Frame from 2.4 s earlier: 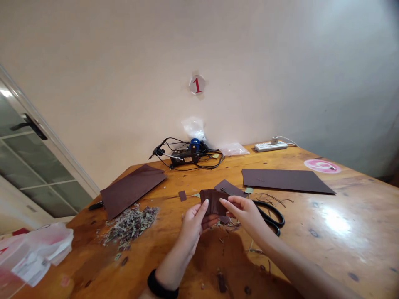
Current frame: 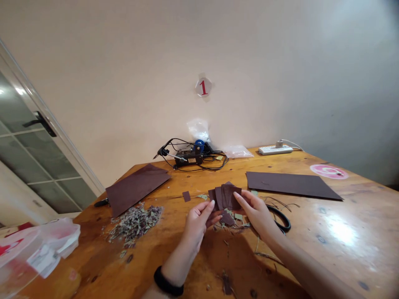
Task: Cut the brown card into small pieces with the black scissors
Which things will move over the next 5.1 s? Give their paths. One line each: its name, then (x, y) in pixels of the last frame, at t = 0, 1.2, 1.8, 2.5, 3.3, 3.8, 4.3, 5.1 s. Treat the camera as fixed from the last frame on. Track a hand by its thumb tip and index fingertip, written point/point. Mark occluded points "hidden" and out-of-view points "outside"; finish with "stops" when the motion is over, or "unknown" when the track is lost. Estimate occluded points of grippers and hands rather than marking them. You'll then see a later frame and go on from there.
stack of small brown card pieces: (225, 198) (219, 204) (215, 214) (210, 217) (210, 214) (211, 215) (217, 218) (225, 204)
left hand: (218, 201)/(217, 203) (204, 193)/(216, 200) (206, 205)/(220, 210) (202, 202)/(215, 207) (207, 207)/(209, 200) (206, 205)/(204, 194) (213, 210)/(215, 202) (164, 187)/(162, 190)
right hand: (233, 194)/(236, 202) (228, 201)/(229, 206) (225, 208)/(219, 205) (220, 217)/(213, 205) (220, 211)/(218, 198) (215, 226)/(213, 203) (215, 222)/(212, 209) (226, 202)/(222, 199)

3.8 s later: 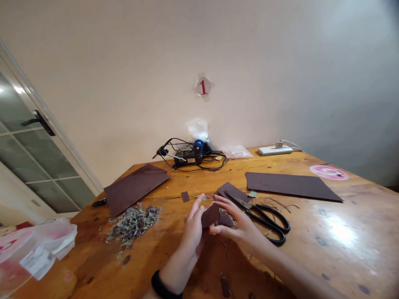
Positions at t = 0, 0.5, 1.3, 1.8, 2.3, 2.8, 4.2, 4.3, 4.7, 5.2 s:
stack of small brown card pieces: (210, 216) (216, 219) (224, 204) (227, 208) (234, 194) (236, 191) (243, 187) (241, 187) (224, 205) (225, 206)
small brown card piece with dark green back: hidden hidden hidden (150, 160) (242, 239) (241, 245) (222, 217) (223, 217) (221, 220) (219, 216)
left hand: (205, 206)/(203, 194) (211, 211)/(214, 203) (163, 186)/(161, 190) (145, 172)/(144, 174) (184, 180)/(186, 179) (233, 249)/(243, 239) (226, 212)/(219, 215) (227, 216)/(221, 218) (215, 205)/(226, 211) (216, 206)/(223, 206)
right hand: (213, 227)/(211, 204) (214, 223)/(210, 210) (225, 203)/(221, 200) (225, 202)/(220, 198) (233, 192)/(230, 192) (235, 190)/(232, 189) (243, 184)/(237, 183) (242, 185)/(236, 184) (222, 212)/(222, 201) (223, 211)/(222, 202)

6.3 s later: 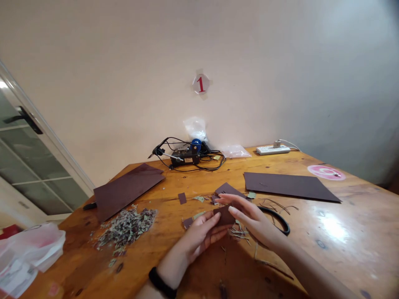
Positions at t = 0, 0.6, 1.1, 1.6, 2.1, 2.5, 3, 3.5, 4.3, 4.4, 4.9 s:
stack of small brown card pieces: (224, 216) (228, 221) (229, 225) (230, 219) (228, 214) (227, 214) (225, 212) (227, 214) (222, 205) (223, 206) (223, 208)
left hand: (223, 215)/(225, 212) (225, 221)/(229, 215) (225, 220)/(226, 217) (224, 217)/(225, 213) (222, 215)/(220, 214) (222, 215)/(220, 213) (219, 212)/(218, 210) (220, 213)/(218, 210) (216, 208)/(215, 218) (217, 209)/(215, 219) (217, 210)/(214, 221)
right hand: (231, 206)/(221, 197) (236, 214)/(217, 206) (234, 221)/(217, 207) (234, 219)/(220, 202) (239, 220)/(220, 196) (233, 221)/(217, 203) (237, 226)/(214, 205) (235, 209)/(217, 206) (227, 214)/(222, 191) (228, 213)/(221, 195) (227, 214)/(224, 199)

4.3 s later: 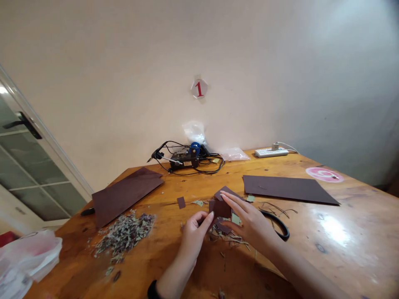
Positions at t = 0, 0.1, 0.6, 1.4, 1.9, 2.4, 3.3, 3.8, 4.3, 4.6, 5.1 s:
stack of small brown card pieces: (221, 208) (222, 209) (222, 212) (218, 216) (218, 223) (219, 227) (221, 220) (177, 211) (170, 217) stops
black scissors: (261, 217) (261, 217) (261, 217) (261, 217) (261, 217) (261, 217) (261, 217) (261, 217) (261, 217) (261, 217) (247, 218)
left hand: (215, 212)/(213, 222) (215, 213)/(214, 224) (216, 214)/(213, 225) (209, 218)/(213, 211) (208, 223)/(214, 214) (221, 220)/(220, 213) (217, 220)/(215, 220) (173, 205)/(169, 212) (166, 208)/(164, 203) (171, 217)/(168, 215) (170, 218)/(167, 215)
right hand: (226, 218)/(220, 195) (226, 217)/(219, 199) (225, 218)/(222, 202) (223, 221)/(219, 208) (222, 231)/(216, 214) (221, 234)/(212, 217) (222, 226)/(218, 211) (246, 194)/(246, 198) (252, 196)/(253, 202) (255, 195)/(257, 200) (264, 227)/(256, 204)

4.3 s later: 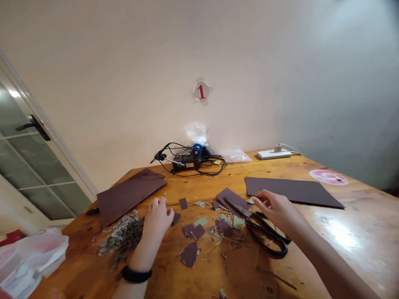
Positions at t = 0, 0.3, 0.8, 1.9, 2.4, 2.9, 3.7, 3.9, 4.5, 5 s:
black scissors: (255, 222) (255, 222) (251, 220) (254, 186) (273, 185) (274, 187) (251, 198) (259, 197) (282, 188) (255, 199)
palm-sized brown card: (233, 201) (233, 201) (233, 201) (233, 201) (233, 201) (232, 197) (229, 186) (229, 185) (244, 178) (202, 148)
left hand: (168, 209)/(166, 204) (173, 218)/(170, 216) (173, 219)/(170, 216) (172, 218)/(170, 215) (185, 211)/(185, 206) unknown
right hand: (253, 198)/(255, 204) (256, 197)/(259, 202) (267, 229)/(259, 206) (255, 191)/(274, 191) (258, 185)/(268, 188) (262, 179)/(266, 187) (242, 195)/(256, 199) (243, 194)/(255, 198) (260, 184)/(267, 189) (242, 196)/(249, 200)

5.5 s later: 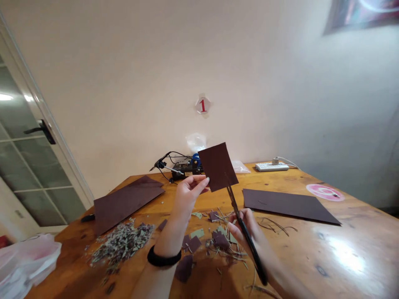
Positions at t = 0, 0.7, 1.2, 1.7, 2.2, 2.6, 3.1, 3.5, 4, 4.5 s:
palm-sized brown card: (218, 167) (225, 169) stops
left hand: (211, 178)/(206, 178) (216, 182)/(211, 181) (218, 182)/(212, 182) stops

